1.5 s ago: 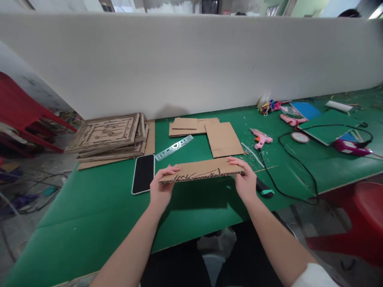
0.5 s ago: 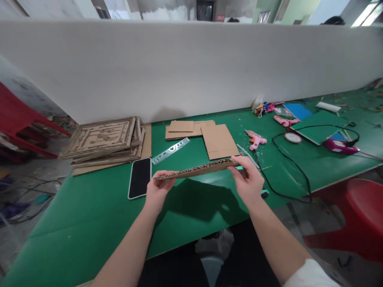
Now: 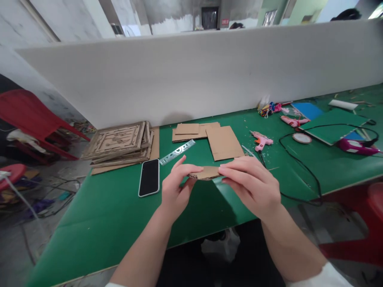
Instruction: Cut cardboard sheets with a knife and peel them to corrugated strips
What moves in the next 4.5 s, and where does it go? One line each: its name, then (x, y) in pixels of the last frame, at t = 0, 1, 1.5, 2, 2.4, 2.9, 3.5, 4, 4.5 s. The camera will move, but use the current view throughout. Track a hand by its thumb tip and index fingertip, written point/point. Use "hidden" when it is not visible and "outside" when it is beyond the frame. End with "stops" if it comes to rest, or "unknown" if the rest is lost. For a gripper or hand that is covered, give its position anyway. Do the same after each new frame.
cardboard sheet with black marker writing: (206, 173) (205, 180) (206, 182) (203, 182) (202, 180) (201, 177) (206, 176) (199, 150) (204, 162)
left hand: (196, 175)/(202, 170) (189, 189)/(186, 183) (188, 193)/(186, 185) (185, 186)/(185, 183) (184, 184)/(183, 181) (180, 181)/(176, 177) (182, 185)/(179, 181) (177, 177)/(167, 164) (196, 180)/(197, 168)
right hand: (227, 178)/(219, 172) (240, 182)/(233, 184) (240, 183)/(233, 187) (237, 180)/(231, 183) (239, 175)/(229, 178) (230, 175)/(232, 168) (246, 178)/(246, 181) (236, 175)/(234, 158) (225, 178)/(220, 185)

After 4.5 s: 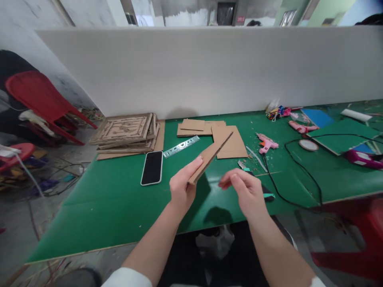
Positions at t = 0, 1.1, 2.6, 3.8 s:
cardboard sheet with black marker writing: (209, 157) (209, 167) (218, 161) (213, 165)
left hand: (199, 174)/(202, 162) (204, 177)/(215, 163) (127, 136)/(131, 139) (125, 140)/(122, 142)
right hand: (229, 175)/(223, 181) (220, 172)/(213, 172) (242, 165)/(243, 161) (236, 170)/(236, 165)

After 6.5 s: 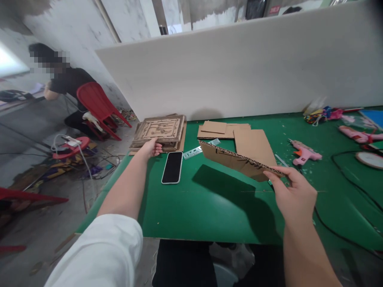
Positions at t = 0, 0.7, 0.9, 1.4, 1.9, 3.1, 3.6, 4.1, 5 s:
cardboard sheet with black marker writing: (242, 163) (240, 159) (237, 160) (241, 165) (230, 173) (242, 165) (235, 171) (260, 146) (253, 140)
left hand: (158, 139)/(161, 146) (157, 158)/(157, 152) (157, 158)/(158, 152) (157, 157)/(157, 155) (187, 147)/(187, 149) (215, 164)/(217, 161) (210, 177)/(215, 174) (179, 164)/(178, 155) (149, 153)/(150, 150)
right hand: (267, 172)/(269, 169) (267, 170)/(275, 167) (266, 170)/(273, 167) (268, 168)/(271, 168) (260, 172)/(258, 168) (287, 174)/(287, 169) (282, 172)/(283, 163) (266, 152)/(268, 155) (208, 149)/(206, 145)

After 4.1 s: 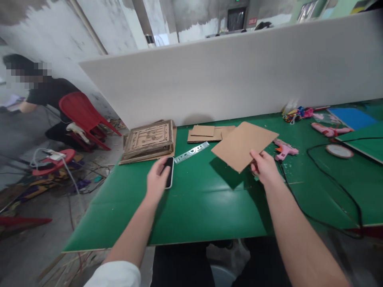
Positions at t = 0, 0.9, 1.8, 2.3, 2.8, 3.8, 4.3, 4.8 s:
cardboard sheet with black marker writing: (244, 146) (239, 141) (239, 141) (239, 141) (239, 141) (210, 148) (206, 179) (206, 179)
left hand: (169, 169)/(167, 161) (139, 161)/(140, 158) (140, 150)/(142, 149) (139, 150)/(140, 149) unknown
right hand: (248, 151)/(251, 154) (197, 153)/(195, 149) unknown

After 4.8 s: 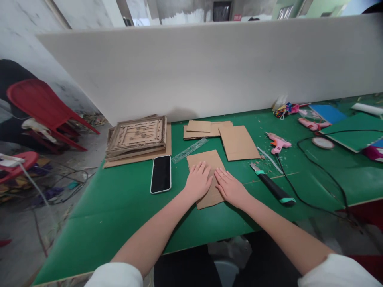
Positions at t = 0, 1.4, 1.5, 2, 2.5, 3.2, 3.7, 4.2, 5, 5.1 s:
cardboard sheet with black marker writing: (208, 177) (216, 177) stops
plain square cardboard sheet: (239, 142) (236, 141) (236, 139) (230, 131) (230, 151) (244, 158) (243, 156) (247, 157) stops
left hand: (213, 177)/(211, 166) (218, 179)/(214, 167) (218, 179)/(214, 166) (210, 163)/(205, 149) (215, 174)/(224, 161) (221, 177)/(227, 164) (222, 176)/(227, 164) (227, 178)/(230, 164) (229, 181)/(233, 167) (229, 180)/(233, 167)
right hand: (217, 185)/(214, 173) (238, 145)/(254, 134) (240, 142)/(255, 131) (252, 140)/(250, 135) (253, 166)/(243, 172) (249, 170)/(243, 176) (247, 169)/(242, 174) (242, 175)/(244, 182) (239, 177)/(243, 174) (241, 177)/(242, 175)

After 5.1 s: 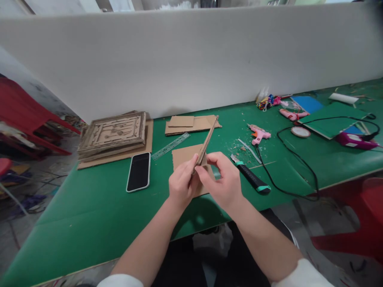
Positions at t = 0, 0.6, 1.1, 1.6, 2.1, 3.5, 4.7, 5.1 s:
plain square cardboard sheet: (205, 145) (204, 146) (197, 147) (203, 147) (206, 142) (220, 140) (208, 156) (206, 155)
left hand: (197, 173)/(199, 159) (196, 172)/(201, 158) (197, 172)/(200, 155) (196, 173)/(203, 155) (200, 168)/(203, 150) (216, 178)/(214, 153) (186, 167)/(187, 161) (190, 170)/(190, 164)
right hand: (200, 168)/(201, 165) (207, 165)/(204, 165) (212, 162)/(209, 160) (212, 158)/(210, 161) (207, 162)/(209, 154) (220, 162)/(211, 157) (194, 174)/(190, 171) (195, 173)/(192, 173)

